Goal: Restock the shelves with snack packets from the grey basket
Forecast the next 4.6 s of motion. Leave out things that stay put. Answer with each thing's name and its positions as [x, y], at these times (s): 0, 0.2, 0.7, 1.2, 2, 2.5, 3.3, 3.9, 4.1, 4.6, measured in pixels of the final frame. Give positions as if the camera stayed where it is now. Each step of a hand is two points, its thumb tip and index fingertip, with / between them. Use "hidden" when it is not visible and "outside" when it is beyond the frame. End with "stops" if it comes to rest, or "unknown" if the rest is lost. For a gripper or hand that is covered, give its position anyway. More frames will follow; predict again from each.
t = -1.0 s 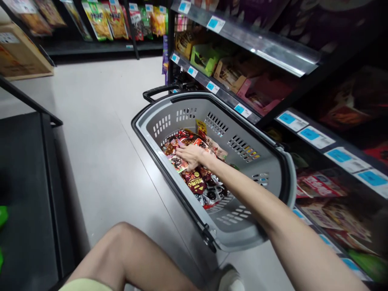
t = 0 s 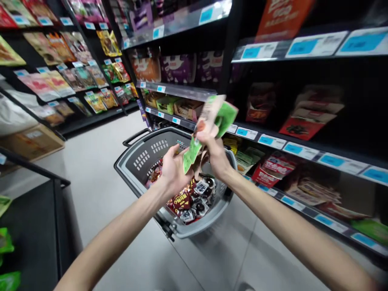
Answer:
bunch of green and beige snack packets: [209, 129] [203, 131] [227, 120] [228, 126] [195, 145] [216, 141] [217, 137] [191, 139] [189, 139] [192, 140]
left hand: [181, 143]/[194, 143] [188, 142]/[198, 137] [208, 152]/[207, 149] [206, 163]/[203, 159] [186, 143]/[179, 137] [171, 132]/[167, 133] [190, 145]/[189, 139] [182, 138]/[188, 133] [196, 148]/[190, 136] [190, 145]/[191, 138]
right hand: [199, 131]/[198, 130] [190, 140]/[194, 129] [220, 127]/[223, 129] [225, 129]/[221, 133] [202, 148]/[202, 149] [215, 143]/[217, 148] [220, 137]/[210, 136] [183, 148]/[199, 132] [184, 152]/[199, 133] [185, 158]/[195, 130]

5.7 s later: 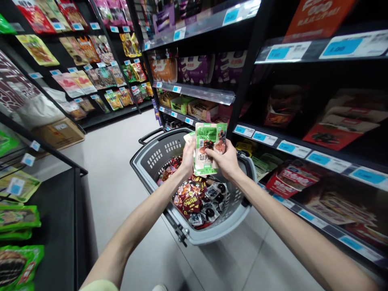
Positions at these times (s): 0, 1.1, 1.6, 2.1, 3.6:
bunch of green and beige snack packets: [207, 146] [215, 147] [217, 148] [214, 157] [220, 151]
left hand: [197, 137]/[201, 136] [207, 144]/[203, 137] [214, 154]/[206, 140] [209, 157]/[211, 139] [210, 155]/[210, 146]
right hand: [206, 150]/[216, 140] [218, 149]/[219, 141] [218, 152]/[224, 143] [229, 156]/[229, 160] [253, 125]/[257, 119]

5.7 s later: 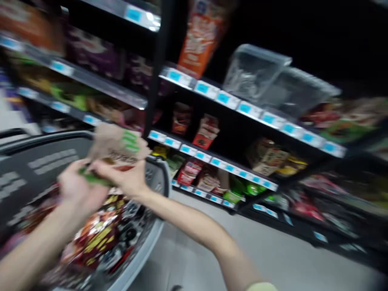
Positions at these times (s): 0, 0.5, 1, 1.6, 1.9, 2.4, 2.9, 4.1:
bunch of green and beige snack packets: [116, 152] [170, 121] [240, 79] [282, 92] [311, 98] [338, 97] [333, 96] hidden

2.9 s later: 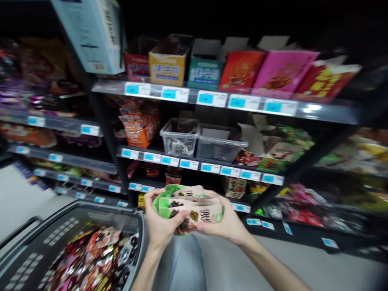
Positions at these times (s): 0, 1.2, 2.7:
bunch of green and beige snack packets: [188, 207] hidden [285, 138]
left hand: [186, 208]/[161, 193] [306, 181]/[296, 157] [286, 172]/[280, 162]

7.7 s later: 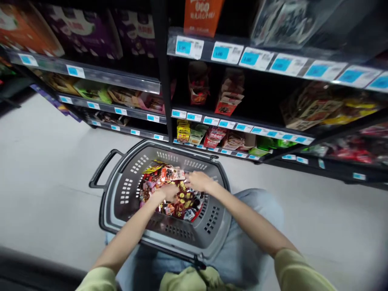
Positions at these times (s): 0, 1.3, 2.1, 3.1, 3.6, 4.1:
bunch of dark red snack packets: [182, 192] [194, 154] [192, 154] [190, 157] stops
left hand: [176, 200]/[177, 196] [159, 190]/[170, 176] [162, 179]/[171, 170] [158, 201]/[169, 184] unknown
right hand: [185, 186]/[185, 179] [192, 147]/[192, 144] [192, 149]/[190, 145] [191, 150]/[189, 146] [190, 152]/[188, 149] [193, 151]/[191, 148]

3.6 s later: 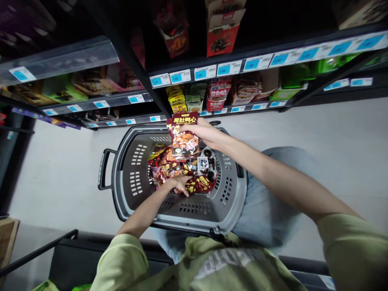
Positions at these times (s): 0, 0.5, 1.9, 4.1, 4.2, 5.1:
bunch of dark red snack packets: [184, 136] [186, 135] [188, 138] [184, 188] [184, 187] [171, 183]
right hand: [178, 130]/[177, 127] [181, 128]/[179, 125] [176, 126]/[180, 123] [172, 198]/[169, 183] [173, 194]/[172, 183] [155, 185]/[160, 172]

